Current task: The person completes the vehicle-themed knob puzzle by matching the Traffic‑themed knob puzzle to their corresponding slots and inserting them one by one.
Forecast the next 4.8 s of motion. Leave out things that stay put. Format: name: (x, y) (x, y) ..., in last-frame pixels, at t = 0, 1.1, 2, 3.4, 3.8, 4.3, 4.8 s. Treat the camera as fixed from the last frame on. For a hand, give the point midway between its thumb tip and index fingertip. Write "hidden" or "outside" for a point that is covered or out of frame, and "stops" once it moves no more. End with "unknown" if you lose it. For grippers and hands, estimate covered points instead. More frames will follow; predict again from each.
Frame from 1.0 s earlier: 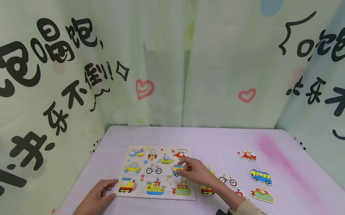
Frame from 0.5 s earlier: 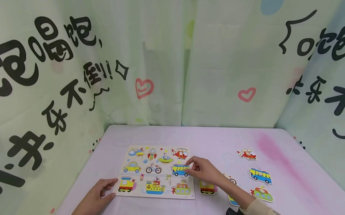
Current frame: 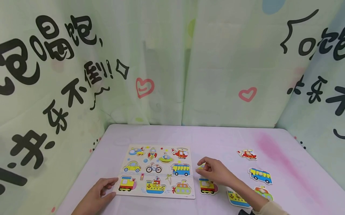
red helicopter puzzle piece: (248, 155) (248, 155) (248, 155) (247, 155) (246, 154) (235, 153) (227, 152)
right hand: (201, 167) (233, 159) (250, 154) (250, 153) (249, 153) (239, 153) (229, 152)

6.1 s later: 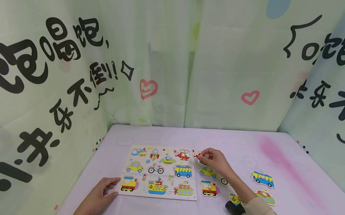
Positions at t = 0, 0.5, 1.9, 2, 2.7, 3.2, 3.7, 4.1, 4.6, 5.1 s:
red helicopter puzzle piece: (201, 156) (186, 155) (182, 154) stops
right hand: (204, 155) (196, 155) (185, 153) (185, 153) (185, 153) (185, 153) (187, 153) (194, 158) (204, 164) (210, 169)

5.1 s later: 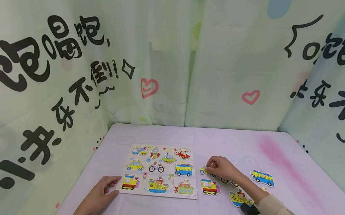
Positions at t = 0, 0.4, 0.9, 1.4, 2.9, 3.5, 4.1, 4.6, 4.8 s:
yellow car puzzle piece: (208, 171) (208, 171) (208, 170) (200, 169) (149, 177) (145, 175) (136, 171) (134, 167) (134, 167)
right hand: (210, 168) (211, 169) (211, 168) (203, 166) (155, 173) (150, 172) (142, 168) (140, 166) (140, 165)

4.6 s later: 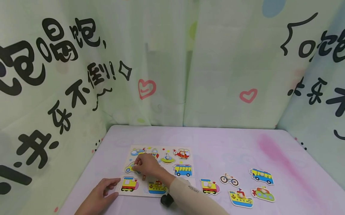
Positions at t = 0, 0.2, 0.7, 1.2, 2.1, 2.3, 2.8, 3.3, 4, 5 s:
right hand: (139, 166) (139, 165) (139, 164) (139, 165) (150, 179) (154, 181) (172, 183) (188, 188) (205, 189) (225, 180)

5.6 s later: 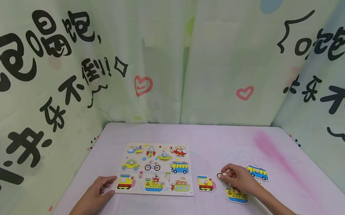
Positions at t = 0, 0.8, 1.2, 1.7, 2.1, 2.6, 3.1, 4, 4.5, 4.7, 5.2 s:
bicycle puzzle piece: (226, 177) (226, 177) (225, 174) (215, 174) (204, 176) (188, 177) (174, 175) (156, 169) (152, 167) stops
right hand: (224, 174) (224, 174) (223, 172) (214, 171) (203, 172) (188, 174) (175, 172) (158, 166) (155, 165) stops

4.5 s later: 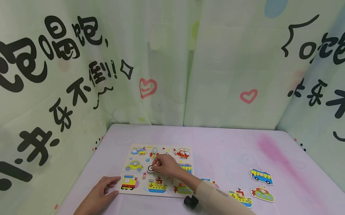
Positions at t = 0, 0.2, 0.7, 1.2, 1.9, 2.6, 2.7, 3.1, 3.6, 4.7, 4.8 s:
right hand: (158, 166) (158, 166) (158, 165) (160, 167) (179, 168) (207, 171) (210, 171) (221, 174) (239, 173) (261, 172) (261, 172)

